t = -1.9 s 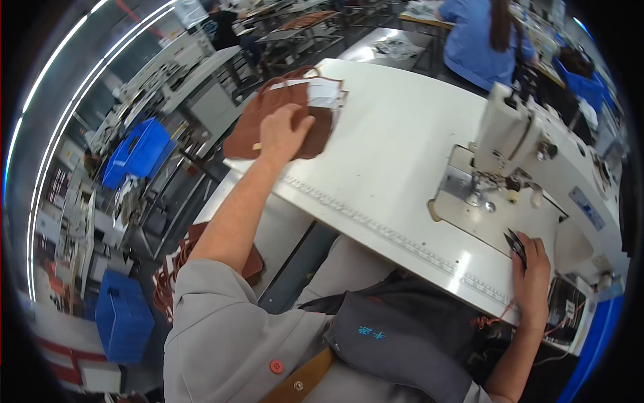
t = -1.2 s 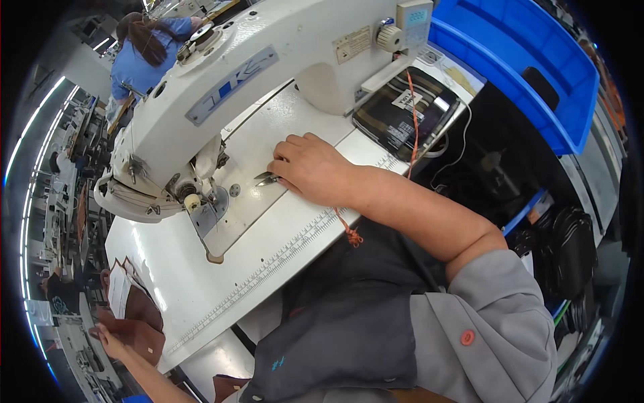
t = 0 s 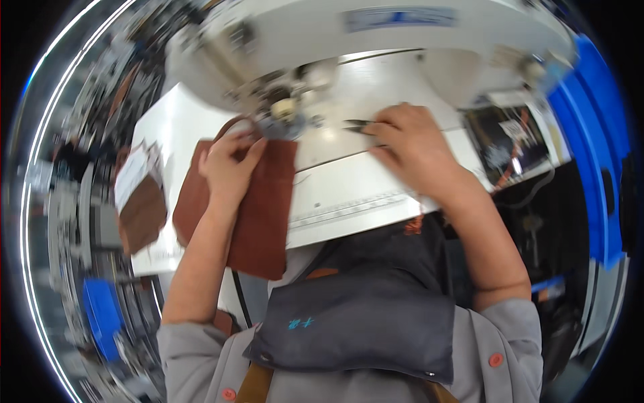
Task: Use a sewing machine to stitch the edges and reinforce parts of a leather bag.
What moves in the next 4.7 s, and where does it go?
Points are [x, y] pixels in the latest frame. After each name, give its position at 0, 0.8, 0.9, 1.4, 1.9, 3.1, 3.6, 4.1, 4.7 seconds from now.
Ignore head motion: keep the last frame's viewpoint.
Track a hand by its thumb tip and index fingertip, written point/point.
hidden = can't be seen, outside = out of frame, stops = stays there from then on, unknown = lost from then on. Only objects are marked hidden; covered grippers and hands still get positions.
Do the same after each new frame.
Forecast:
brown leather bag panel with handle: [247, 207] [254, 220] [253, 221] [253, 221] [255, 217] [254, 215] [254, 214] [248, 214] [245, 212]
black thread snips with orange cord: [366, 128] [379, 124] [379, 125] [400, 130] stops
left hand: [262, 145]/[253, 146] [309, 189]/[295, 176] [310, 193]/[297, 181] [311, 208]/[297, 192] [310, 206]/[298, 196] [306, 211]/[298, 205] [302, 199]/[292, 197] [293, 182]/[283, 183] [285, 189]/[289, 173]
right hand: [378, 150]/[373, 134] [382, 148]/[374, 132] [382, 148]/[373, 133] [332, 191]/[315, 181] [333, 194]/[324, 185] [339, 193]/[315, 179] [340, 189]/[315, 177] [331, 195]/[313, 178] [321, 175]/[310, 168]

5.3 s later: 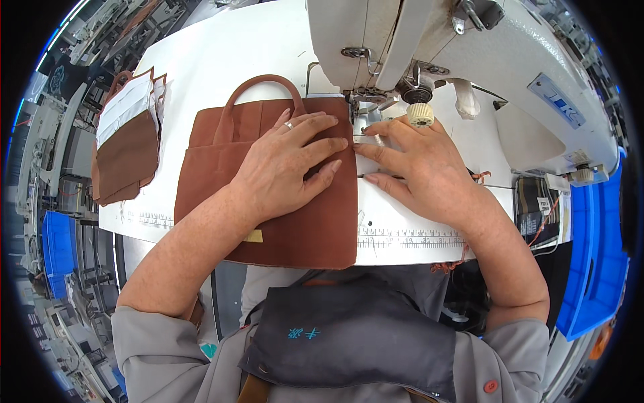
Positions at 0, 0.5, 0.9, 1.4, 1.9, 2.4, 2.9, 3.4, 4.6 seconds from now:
brown leather bag panel with handle: [271, 182] [274, 163] [274, 160] stops
left hand: [328, 165]/[338, 143] [338, 138]/[341, 120] [339, 134]/[342, 118] [339, 132]/[344, 116] [339, 132]/[346, 115] [339, 131]/[347, 113] [340, 130]/[348, 113] [341, 131]/[349, 114] [340, 135]/[348, 118]
right hand: [375, 174]/[368, 152] [554, 158]/[551, 138] unknown

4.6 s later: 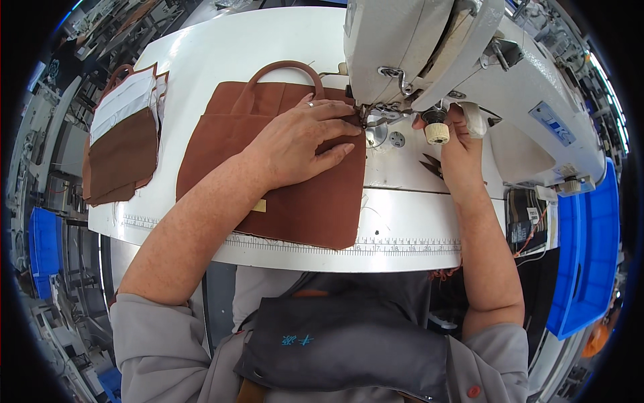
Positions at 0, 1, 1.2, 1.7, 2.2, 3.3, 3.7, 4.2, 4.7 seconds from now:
brown leather bag panel with handle: [276, 166] [278, 156] [277, 162] [281, 154] [282, 151] [288, 150] [303, 149] [299, 148] [293, 149]
black thread snips with orange cord: [438, 168] [438, 168] [438, 168] [438, 168] hidden [442, 166] [420, 158] [379, 146] [377, 149]
left hand: [346, 146]/[354, 130] [343, 135]/[350, 119] [343, 145]/[353, 125] [344, 135]/[348, 117] [343, 133]/[341, 111] [337, 226]/[347, 195] [317, 157]/[305, 165] [317, 168]/[296, 179] [349, 174]/[357, 149]
right hand: [431, 110]/[425, 115] [437, 100]/[421, 110] [434, 99]/[418, 108] [422, 108]/[410, 118] [393, 132]/[393, 137] [440, 177]/[441, 162] [422, 157]/[422, 151] [383, 155]/[379, 145] [389, 166]/[387, 157]

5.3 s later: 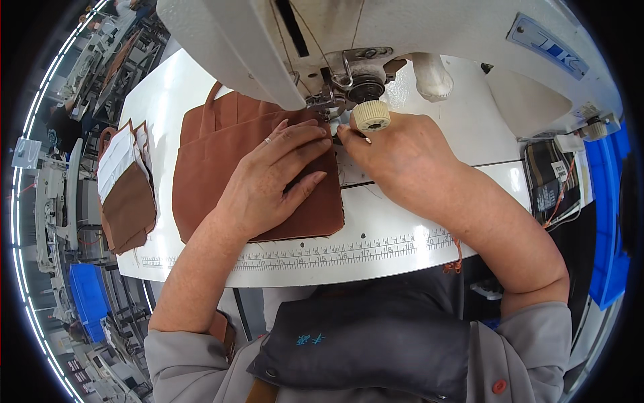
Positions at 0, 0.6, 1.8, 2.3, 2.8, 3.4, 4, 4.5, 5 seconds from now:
black thread snips with orange cord: [339, 140] [340, 140] [400, 115] [386, 125] [352, 132] [342, 138] [343, 139] [341, 139] [348, 136]
left hand: [318, 174]/[324, 145] [319, 174]/[326, 149] [334, 198]/[319, 148] [324, 219]/[314, 175] [282, 198]/[283, 192] [302, 215]/[304, 209] [333, 197]/[328, 156] [319, 198]/[313, 149] [324, 204]/[325, 141]
right hand: [366, 155]/[365, 146] [370, 158]/[371, 150] [354, 129]/[351, 130] [364, 133]/[368, 117] [358, 138]/[361, 127] [365, 146]/[368, 141] [371, 146]/[371, 141] [369, 148]/[369, 142] [369, 150]/[359, 138]

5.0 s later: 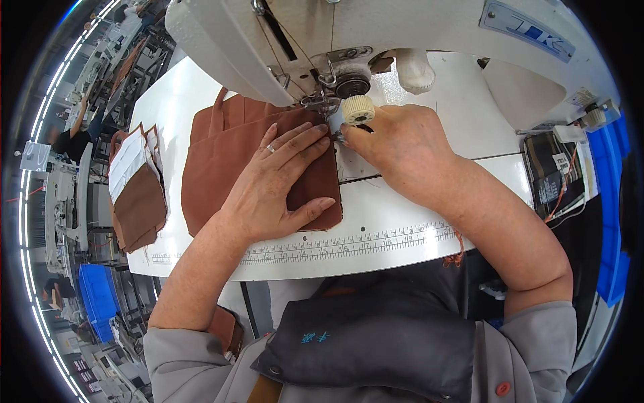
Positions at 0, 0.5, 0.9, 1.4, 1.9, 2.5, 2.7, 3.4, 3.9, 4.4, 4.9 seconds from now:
brown leather bag panel with handle: [261, 164] [259, 165] [257, 166] [255, 162] [256, 149] [252, 144] [252, 145] [254, 149] [254, 148] [253, 147] [247, 148]
black thread snips with orange cord: [347, 134] [370, 133] [367, 169] [368, 159] [369, 152] [380, 144] [380, 147] [364, 163] [356, 175] [372, 168] [373, 189]
left hand: [327, 200]/[327, 140] [333, 203]/[324, 140] [333, 207]/[328, 147] [333, 195]/[326, 138] [334, 182]/[326, 127] [332, 178]/[323, 124] [329, 185]/[323, 132] [310, 186]/[313, 181] [322, 199]/[324, 192] [318, 190]/[323, 183] [320, 183]/[318, 175]
right hand: [369, 147]/[359, 136] [366, 152]/[360, 128] [372, 171]/[348, 143] [373, 165]/[345, 132] [370, 159]/[346, 124] [384, 146]/[354, 120] [383, 152]/[361, 128] [370, 170]/[369, 153] [368, 182]/[372, 172] [370, 180]/[362, 159] [353, 174]/[340, 165]

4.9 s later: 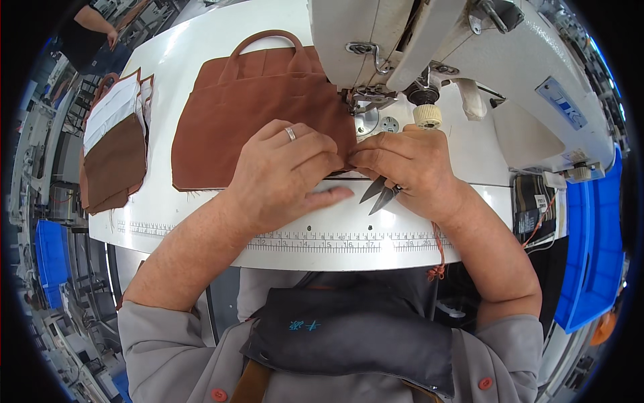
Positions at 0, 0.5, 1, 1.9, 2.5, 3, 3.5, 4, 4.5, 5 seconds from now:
brown leather bag panel with handle: [265, 120] [264, 121] [262, 121] [262, 124] [262, 122] [264, 123] [265, 123] [267, 120] [271, 110] [253, 91]
black thread snips with orange cord: [384, 191] [384, 191] [382, 187] [385, 203] [387, 207] [382, 201] [382, 205] [378, 218] [379, 187] [387, 168]
left hand: [331, 174]/[336, 166] [326, 174]/[327, 168] [331, 176]/[326, 168] [327, 179]/[332, 172] [328, 178]/[332, 174] [329, 177]/[333, 183] [330, 183]/[332, 180] [312, 199]/[339, 183] [314, 175]/[342, 162] [297, 117]/[344, 115]
right hand: [366, 172]/[359, 161] [366, 177]/[360, 164] [362, 177]/[352, 160] [364, 178]/[362, 173] [368, 182]/[366, 173] [368, 178]/[371, 169] [371, 178]/[364, 166] [369, 193]/[363, 182] [376, 184]/[365, 167] [388, 168]/[373, 139]

